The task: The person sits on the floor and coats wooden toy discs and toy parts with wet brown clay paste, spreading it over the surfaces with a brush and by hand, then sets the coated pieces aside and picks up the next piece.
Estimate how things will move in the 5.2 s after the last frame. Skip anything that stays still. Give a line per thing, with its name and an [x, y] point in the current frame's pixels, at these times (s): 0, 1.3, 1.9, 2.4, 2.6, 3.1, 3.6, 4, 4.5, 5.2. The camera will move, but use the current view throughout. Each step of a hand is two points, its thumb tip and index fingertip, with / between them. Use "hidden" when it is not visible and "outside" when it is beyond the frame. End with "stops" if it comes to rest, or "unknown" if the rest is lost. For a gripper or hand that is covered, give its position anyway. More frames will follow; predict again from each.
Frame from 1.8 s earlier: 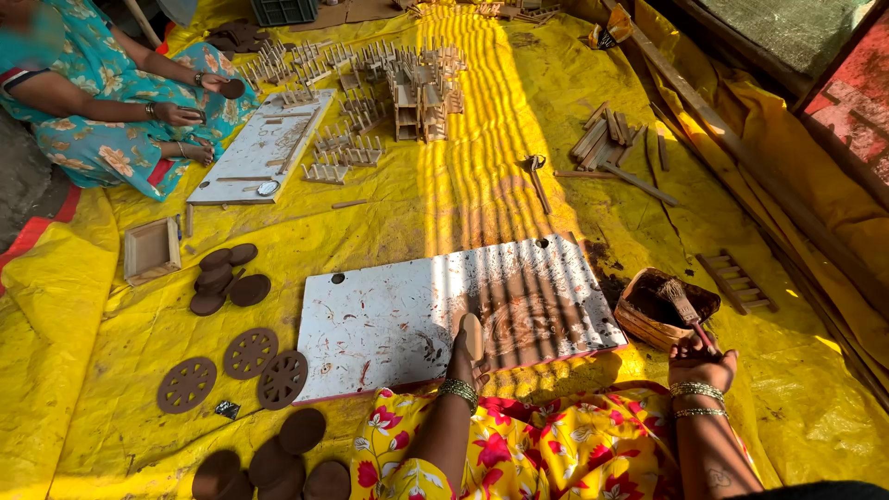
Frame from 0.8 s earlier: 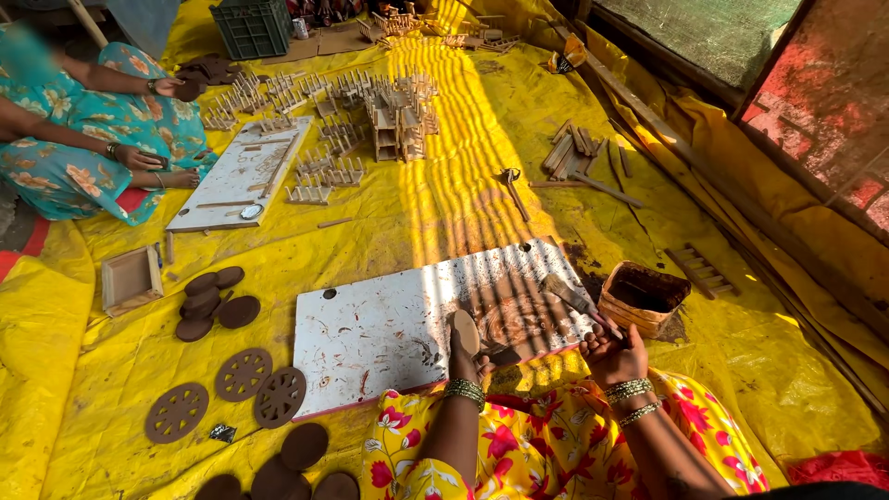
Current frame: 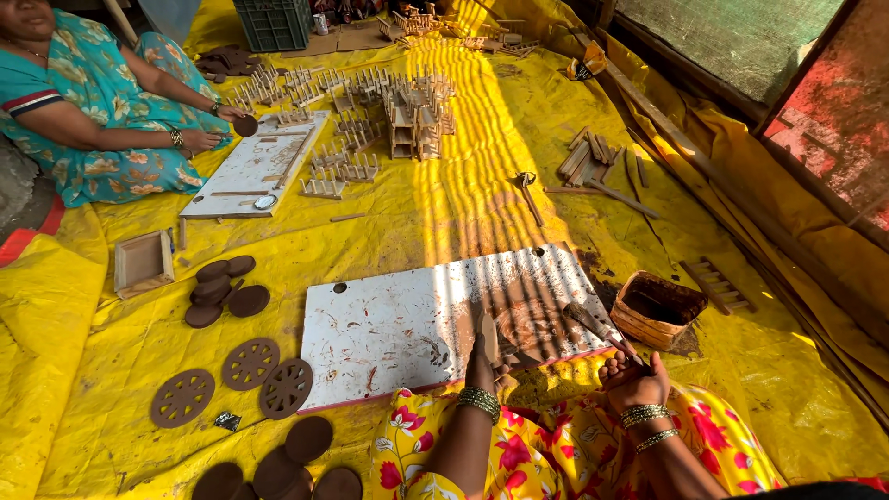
round wooden disc: [489, 335] [475, 383] [471, 377] [476, 381] [479, 377] [481, 378] [474, 375] stops
red-handled paintbrush: [600, 331] [500, 382] [495, 395] [511, 377] [491, 384] [504, 366] [504, 365] [484, 381] [510, 376] [498, 386]
left hand: [477, 328]/[494, 335] [450, 363]/[458, 376] [450, 356]/[454, 370] [451, 355]/[458, 368] [450, 354]/[462, 367] [449, 356]/[458, 363] [445, 355]/[457, 369] [446, 352]/[456, 361] stops
right hand: [656, 348]/[621, 336] [520, 413]/[515, 399] [519, 420]/[513, 408] [527, 411]/[519, 399] [508, 409]/[503, 390] [518, 393]/[514, 384] [514, 396]/[509, 385] [510, 406]/[502, 391] [527, 411]/[521, 402] [525, 418]/[518, 409]

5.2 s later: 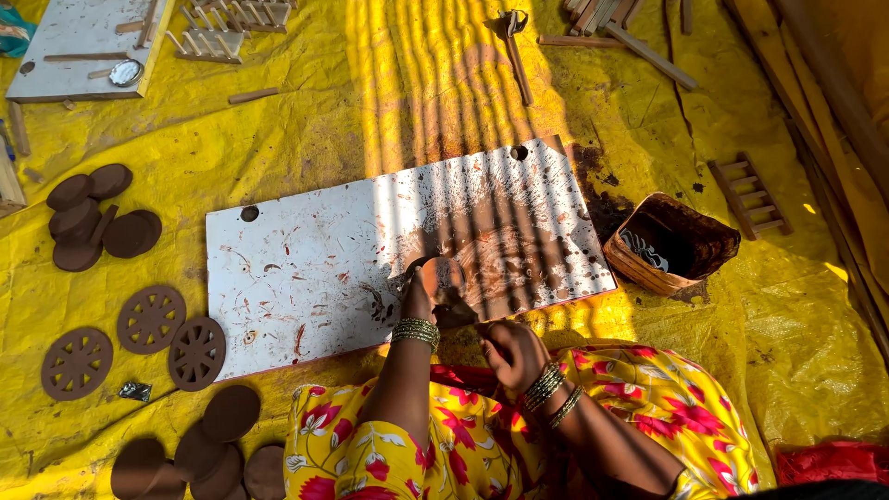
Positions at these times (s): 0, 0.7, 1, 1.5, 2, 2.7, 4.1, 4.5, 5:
round wooden disc: [442, 279] [458, 265] [455, 269] [454, 268] [445, 276] [435, 279] [441, 280] stops
red-handled paintbrush: [464, 308] [496, 288] [486, 283] [487, 292] [479, 285] [476, 274] [484, 287] [498, 281] [493, 279]
left hand: [415, 257]/[423, 261] [446, 285]/[439, 264] [450, 290]/[436, 260] [445, 283]/[421, 258] [439, 279]/[415, 264] [438, 284]/[426, 272] [447, 288]/[441, 281] stops
right hand: [492, 343]/[485, 332] [504, 319]/[502, 302] [498, 322]/[495, 303] [492, 329]/[491, 307] [493, 310]/[490, 301] [508, 296]/[496, 289] [514, 305]/[508, 300] [519, 299]/[513, 302] [523, 297]/[517, 296]

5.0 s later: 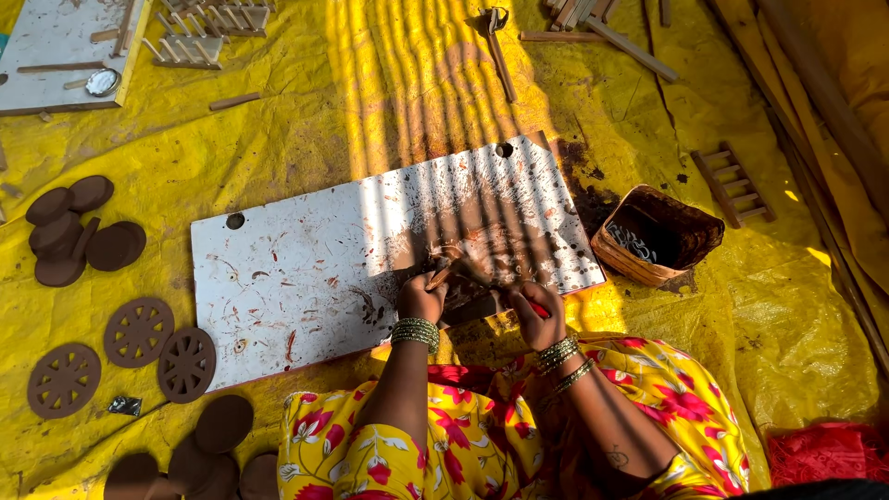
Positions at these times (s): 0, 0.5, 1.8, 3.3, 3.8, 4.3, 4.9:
red-handled paintbrush: [485, 276] [481, 276] [474, 291] [481, 285] [482, 282] [482, 276] [478, 285]
right hand: [515, 294]/[509, 292] [514, 288]/[507, 290] [496, 298]/[492, 295] [509, 297]/[507, 301] stops

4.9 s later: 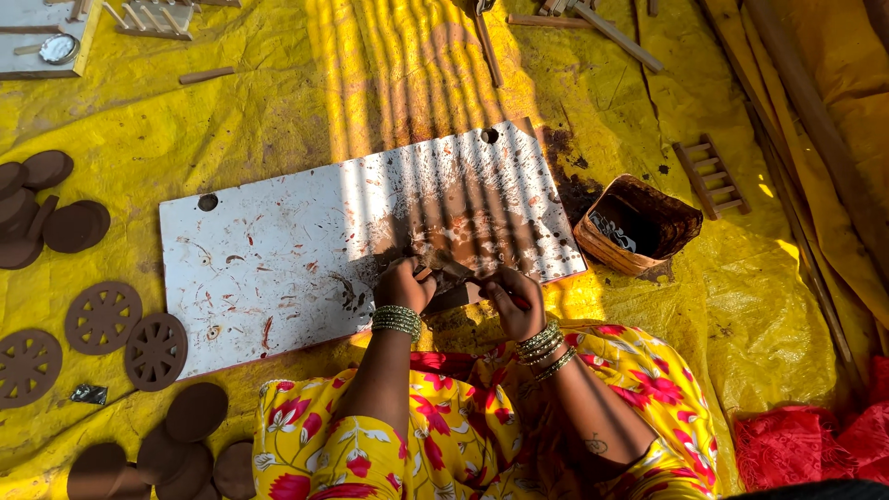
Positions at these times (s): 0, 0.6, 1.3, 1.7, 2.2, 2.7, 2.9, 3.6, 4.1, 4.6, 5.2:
round wooden disc: [422, 274] [415, 268] [418, 261] [411, 258] [413, 258] [409, 257] [415, 257] [409, 258] [418, 253] [466, 253] [442, 268]
red-handled paintbrush: [460, 272] [464, 262] [462, 259] [473, 255] [465, 259] [446, 265] [465, 251] [449, 264] [474, 250] [459, 267] [476, 261]
left hand: [428, 278]/[416, 269] [417, 274]/[408, 262] [419, 273]/[408, 262] [417, 263]/[409, 252] [413, 267]/[412, 253] [416, 268]/[411, 257] [416, 265]/[409, 249] [415, 260]/[406, 253] [423, 257]/[414, 246] [432, 271]/[420, 249] [439, 281]/[409, 258]
right hand: [495, 280]/[492, 284] [496, 280]/[491, 278] [490, 280]/[488, 283] [492, 276]/[488, 274] [483, 276]/[482, 277] [481, 279]/[479, 279] [485, 271]/[485, 273] [477, 276]/[477, 275] [491, 269]/[487, 271] [484, 274]/[485, 278] [485, 265]/[480, 269]

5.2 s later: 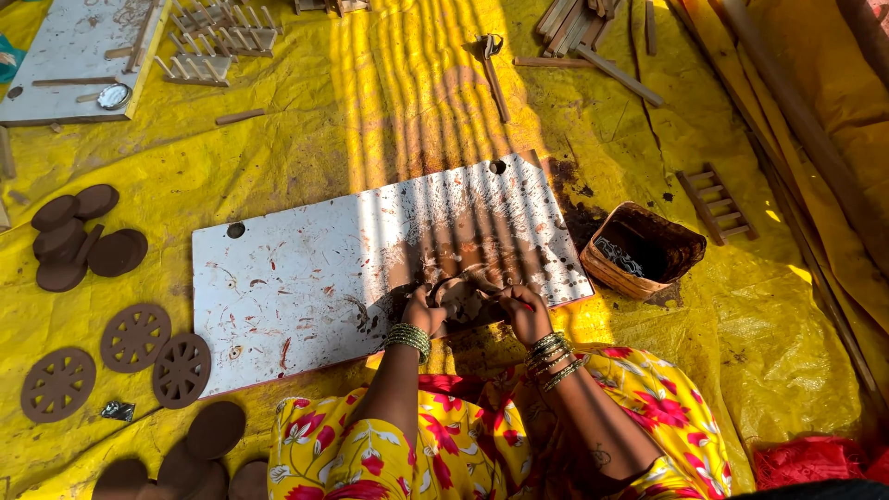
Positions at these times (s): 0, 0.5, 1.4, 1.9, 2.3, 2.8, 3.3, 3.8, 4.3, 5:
round wooden disc: [454, 294] [431, 286] stops
red-handled paintbrush: [488, 287] [463, 290] [461, 296] [471, 283] [469, 282] [481, 282] [469, 284] [471, 282] [455, 295] [471, 279]
left hand: [451, 307]/[422, 285] [433, 290]/[426, 276] [432, 289]/[421, 279] [429, 291]/[418, 279] [430, 286]/[421, 272] [425, 290]/[413, 276] [431, 284]/[426, 276] [425, 286]/[412, 270] [433, 290]/[422, 273] [438, 281]/[430, 271]
right hand: [496, 291]/[492, 295] [496, 306]/[485, 305] [494, 313]/[500, 318] [496, 299]/[490, 306] [495, 297]/[490, 303] [500, 285]/[497, 294] [495, 292]/[489, 299] [503, 288]/[492, 290] [486, 305]/[476, 302] [500, 290]/[493, 292]

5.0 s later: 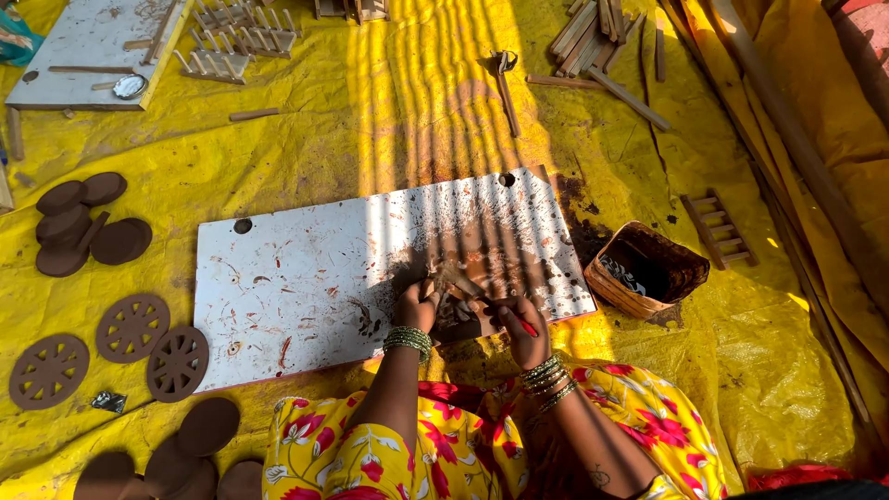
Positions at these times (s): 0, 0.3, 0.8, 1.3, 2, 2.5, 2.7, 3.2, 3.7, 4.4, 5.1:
red-handled paintbrush: [472, 289] [476, 289] [453, 316] [464, 299] [463, 300] [456, 306] [458, 302] [461, 309] [476, 302] [465, 311] [468, 319]
left hand: [438, 289]/[431, 279] [430, 281]/[426, 278] [426, 283]/[411, 277] [415, 280]/[418, 284] [422, 280]/[424, 278] [419, 281]/[426, 286] [419, 276]/[434, 276] [411, 276]/[424, 279] [400, 278]/[407, 292] [412, 280]/[420, 286] [416, 280]/[422, 286]
right hand: [501, 301]/[494, 304] [504, 297]/[494, 291] [484, 318]/[475, 325] [491, 308]/[481, 309] [500, 309]/[485, 311] [494, 309]/[480, 311] [495, 309]/[482, 308] [499, 313]/[487, 311] [517, 314]/[503, 312] [499, 315]/[484, 314] [497, 322]/[486, 326]

